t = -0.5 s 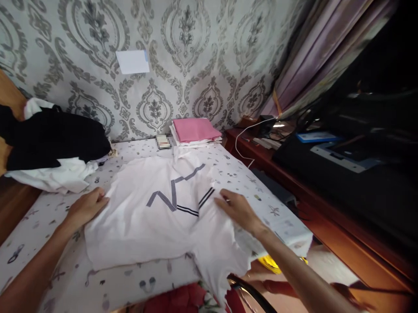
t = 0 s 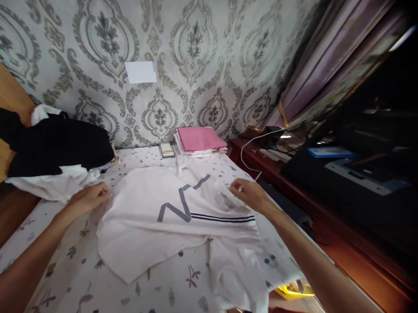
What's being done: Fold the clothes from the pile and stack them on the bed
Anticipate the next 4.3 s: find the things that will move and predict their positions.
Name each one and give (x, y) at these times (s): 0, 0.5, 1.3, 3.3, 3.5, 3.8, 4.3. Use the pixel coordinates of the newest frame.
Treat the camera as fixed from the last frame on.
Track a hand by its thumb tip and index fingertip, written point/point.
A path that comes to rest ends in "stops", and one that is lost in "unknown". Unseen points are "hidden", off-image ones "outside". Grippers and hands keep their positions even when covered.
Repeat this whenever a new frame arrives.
white T-shirt with dark zigzag stripes: (178, 219) (176, 216) (170, 210) (162, 222) (163, 219) (166, 221) (170, 221)
left hand: (111, 193)/(105, 195) (132, 175)/(130, 173) (110, 165)/(112, 167) unknown
right hand: (228, 190)/(229, 191) (190, 167)/(193, 164) (189, 153)/(192, 157) (236, 250)/(235, 252) (231, 217)/(231, 216) (227, 212)/(229, 215) (239, 211)/(237, 209)

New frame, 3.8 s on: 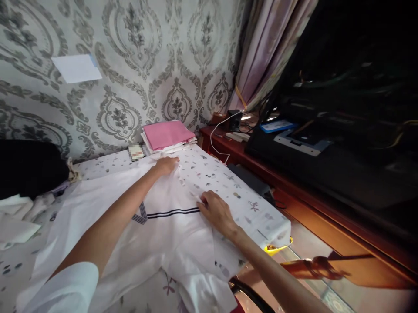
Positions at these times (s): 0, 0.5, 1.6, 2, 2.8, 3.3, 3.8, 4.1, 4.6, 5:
white T-shirt with dark zigzag stripes: (140, 230) (145, 229) (151, 224) (151, 222) (148, 222) (148, 221) (147, 222) (149, 220) (147, 221) (145, 221)
left hand: (174, 163)/(175, 165) (178, 168)/(182, 163) (88, 183)/(88, 185) (86, 179)/(87, 179) (117, 172)/(120, 169) (149, 165)/(147, 165) (144, 144)/(143, 144) (147, 151)/(145, 151) (131, 190)/(132, 176) (92, 182)/(95, 176)
right hand: (200, 203)/(202, 205) (211, 199)/(209, 198) (154, 159)/(157, 160) (157, 152)/(160, 155) (157, 157)/(160, 157) (160, 174)/(156, 178) (155, 175)/(151, 173) (161, 165)/(158, 160) (154, 152)/(158, 157) (153, 142)/(157, 145)

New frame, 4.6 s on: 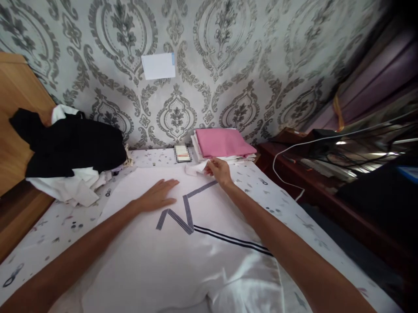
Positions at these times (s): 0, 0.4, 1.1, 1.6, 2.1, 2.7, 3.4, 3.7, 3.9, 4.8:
white T-shirt with dark zigzag stripes: (183, 233) (180, 231) (178, 245) (175, 242) (176, 240) (177, 242) (181, 256) (184, 251) (183, 252) (184, 245)
left hand: (174, 193)/(177, 178) (140, 171)/(142, 166) (129, 201)/(132, 204) (134, 198)/(133, 202) (134, 185)/(130, 190) (146, 202)/(145, 199) (204, 218)/(214, 218) (189, 213)/(198, 219) (184, 219)/(186, 226) (175, 207)/(181, 209)
right hand: (206, 159)/(207, 166) (208, 148)/(212, 152) (242, 216)/(242, 223) (238, 187)/(240, 196) (230, 176)/(227, 179) (225, 182)/(231, 176) (225, 239)/(218, 221) (236, 228)/(224, 226) (232, 233)/(226, 233) (206, 200)/(203, 195)

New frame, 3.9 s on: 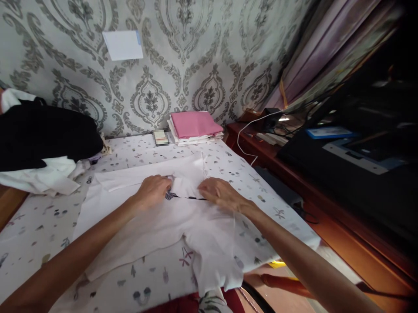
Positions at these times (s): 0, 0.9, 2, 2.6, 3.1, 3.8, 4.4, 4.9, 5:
white T-shirt with dark zigzag stripes: (165, 212) (166, 210) (166, 209) (164, 207) (162, 209) (155, 198) stops
left hand: (164, 188)/(166, 193) (156, 181)/(162, 181) (154, 179)/(156, 175) (109, 181)/(105, 173) (136, 256)/(142, 239) (105, 218)/(112, 215) unknown
right hand: (201, 191)/(198, 193) (183, 173)/(181, 170) (190, 173)/(189, 172) (187, 164)/(186, 157) (230, 246)/(234, 242) (212, 189)/(217, 198) (222, 189)/(220, 184) (228, 198)/(224, 191) (226, 196)/(224, 189)

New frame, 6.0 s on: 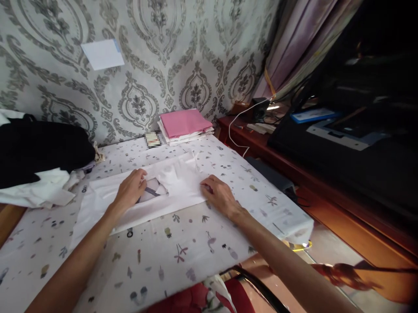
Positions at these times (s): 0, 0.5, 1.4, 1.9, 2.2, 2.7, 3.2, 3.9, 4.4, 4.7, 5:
white T-shirt with dark zigzag stripes: (149, 193) (154, 196) (154, 190) (150, 192) (154, 191) (143, 194) (141, 190) (145, 192) stops
left hand: (143, 180)/(146, 176) (181, 165)/(185, 167) (178, 160)/(184, 154) (172, 179)/(177, 174) (128, 183)/(134, 175) (108, 209)/(106, 209) (100, 212)/(100, 212) (119, 228)/(117, 204) (114, 231)/(112, 204) stops
right hand: (203, 187)/(200, 187) (228, 190)/(222, 190) (222, 189)/(222, 192) (178, 174)/(172, 169) (177, 175)/(175, 167) (151, 194)/(148, 190) (138, 197)/(136, 190) (123, 231)/(118, 213) (142, 199)/(141, 184) (179, 186)/(180, 173) (192, 185)/(188, 174)

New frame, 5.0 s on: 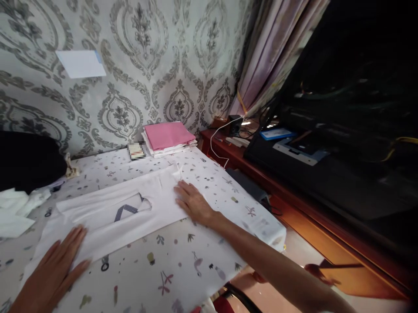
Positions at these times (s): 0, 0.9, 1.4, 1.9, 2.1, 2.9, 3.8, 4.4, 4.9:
white T-shirt with dark zigzag stripes: (125, 212) (128, 211) (132, 209) (129, 210) (132, 209) (144, 204) (149, 201) (154, 197) (148, 203)
left hand: (86, 261)/(84, 232) (71, 264)/(74, 233) (66, 205)/(66, 196) (38, 238)/(47, 235) (53, 208)/(55, 204) (104, 174)/(105, 171) (121, 204)/(123, 188) (124, 223)/(120, 204) (111, 197)/(114, 188)
right hand: (176, 199)/(173, 188) (150, 191)/(151, 180) (41, 296)/(46, 281) (55, 279)/(49, 284) (49, 281)/(43, 281) (106, 243)/(104, 235) (142, 225)/(143, 217) (120, 200)/(124, 186) (141, 186)/(137, 189)

